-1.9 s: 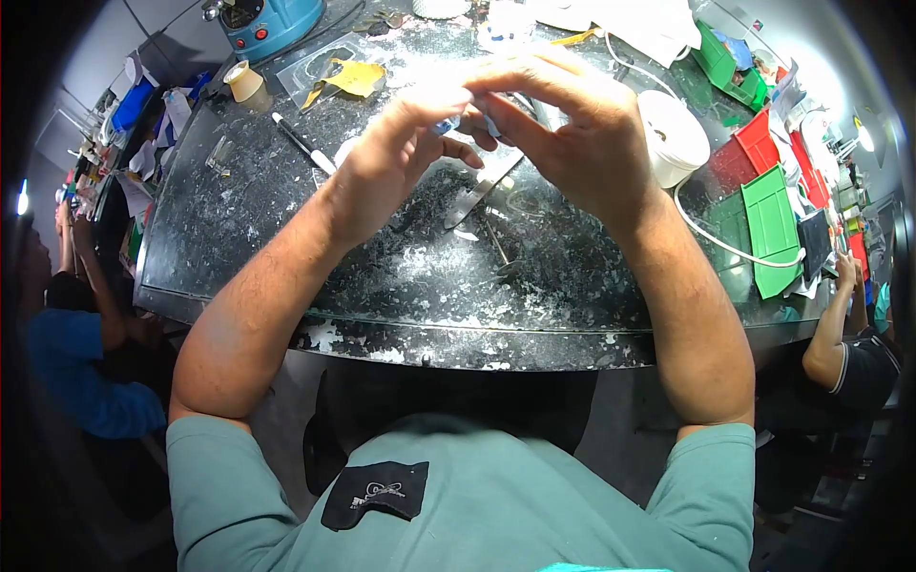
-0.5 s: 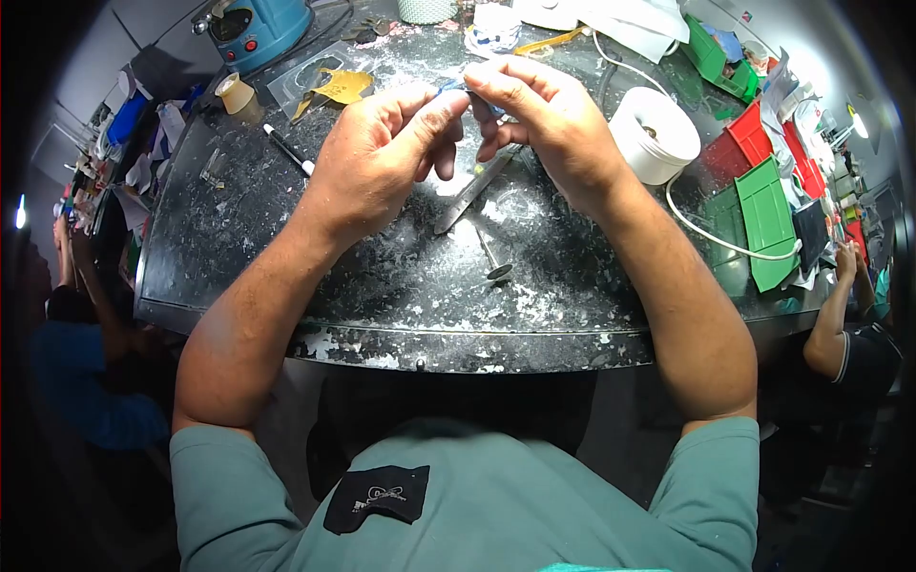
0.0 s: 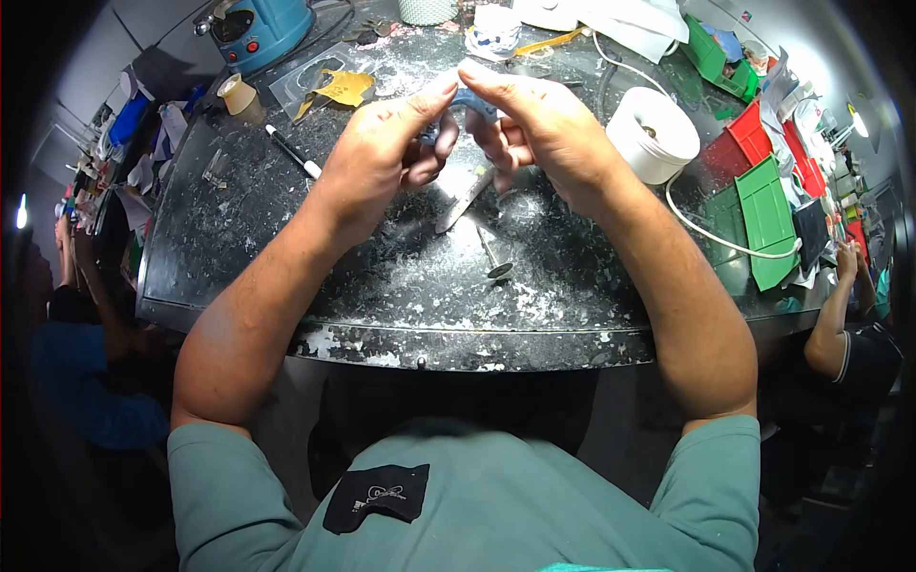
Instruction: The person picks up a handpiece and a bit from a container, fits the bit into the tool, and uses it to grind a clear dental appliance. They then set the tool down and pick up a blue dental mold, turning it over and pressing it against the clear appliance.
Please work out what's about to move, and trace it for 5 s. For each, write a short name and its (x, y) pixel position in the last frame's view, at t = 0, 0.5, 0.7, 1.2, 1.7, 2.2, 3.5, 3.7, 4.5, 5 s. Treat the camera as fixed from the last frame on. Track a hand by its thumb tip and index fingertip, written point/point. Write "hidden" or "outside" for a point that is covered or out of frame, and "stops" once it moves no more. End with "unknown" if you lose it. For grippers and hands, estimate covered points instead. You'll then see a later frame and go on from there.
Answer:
blue dental mold: (464, 103) (449, 93) (443, 91) (440, 84) (443, 85) (445, 92) (455, 86) (447, 87) (443, 103) (448, 106)
left hand: (446, 86)/(458, 133) (430, 78)/(436, 127) (419, 82)/(440, 131) (420, 90)/(434, 127) (430, 95)/(437, 133) (452, 100)/(451, 141) (403, 54)/(483, 86) (395, 56)/(478, 87) (420, 88)/(481, 108) (420, 89)/(484, 104)
right hand: (474, 75)/(461, 114) (483, 75)/(476, 79) (479, 82)/(468, 81) (472, 96)/(470, 70) (478, 93)/(473, 70) (468, 84)/(465, 111) (484, 84)/(493, 93) (481, 79)/(490, 58) (461, 142)/(449, 82) (471, 135)/(457, 82)

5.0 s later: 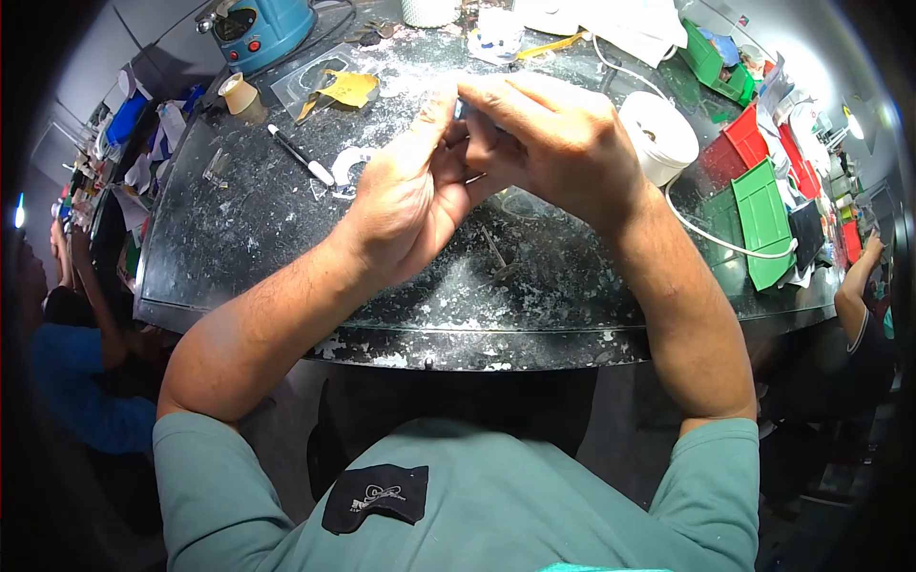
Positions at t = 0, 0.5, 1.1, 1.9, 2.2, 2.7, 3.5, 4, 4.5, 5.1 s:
blue dental mold: (459, 109) (458, 110) (492, 133) (493, 148) (494, 149) (471, 125) (469, 134) (469, 132) (469, 125) (472, 134)
clear dental appliance: hidden hidden (570, 103) (552, 135) (557, 142) (550, 133) (524, 112) (505, 105) (493, 121) (466, 120)
left hand: (432, 91)/(494, 107) (437, 93)/(495, 102) (456, 108)/(529, 143) (465, 119)/(502, 141) (489, 117)/(512, 132) (439, 104)/(493, 123) (454, 129)/(500, 143) (446, 138)/(488, 145) (437, 131)/(463, 143) (443, 124)/(475, 138)
right hand: (480, 138)/(469, 85) (475, 139)/(465, 95) (557, 54)/(534, 73) (505, 113)/(492, 108) (506, 117)/(487, 115) (520, 99)/(494, 106) (485, 108)/(493, 103) (517, 105)/(503, 98) (507, 114)/(501, 106) (495, 117)/(474, 99)

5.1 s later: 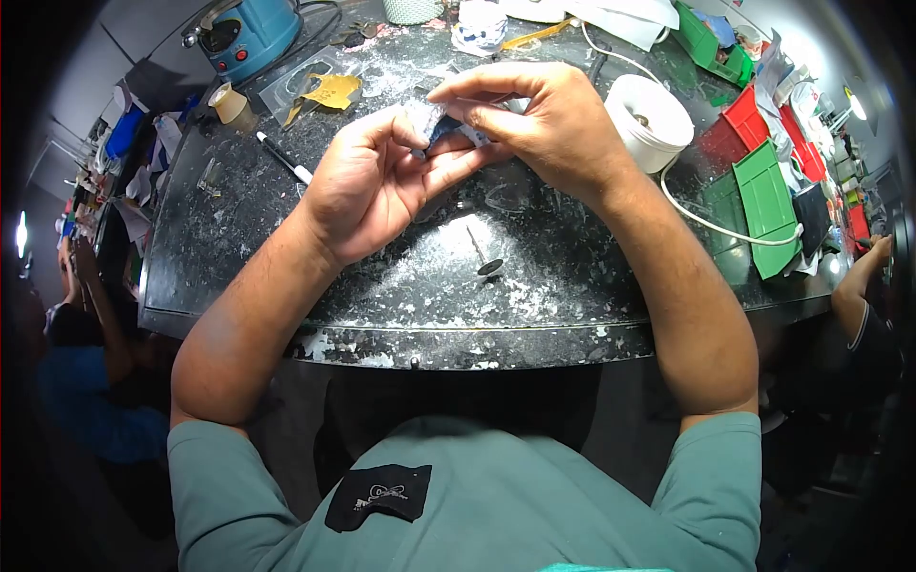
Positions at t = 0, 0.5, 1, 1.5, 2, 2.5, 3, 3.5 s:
blue dental mold: (445, 129) (442, 136) (456, 107) (468, 123) (460, 113) (448, 102) (441, 114) (450, 86)
clear dental appliance: (438, 114) (439, 125) (447, 119) (455, 112) (463, 106) (450, 93) (446, 105) (449, 77)
left hand: (415, 121)/(447, 133) (428, 119)/(467, 123) (429, 86)/(470, 107) (453, 118)/(453, 159) (430, 92)/(448, 128) (425, 93)/(451, 107) (426, 99)/(454, 107) (404, 69)/(477, 90)
right hand: (468, 110)/(445, 93) (471, 118)/(451, 105) (462, 87)/(461, 101) (459, 94)/(464, 127) (459, 82)/(467, 135) (453, 74)/(462, 116) (457, 78)/(453, 96) (473, 67)/(475, 75)

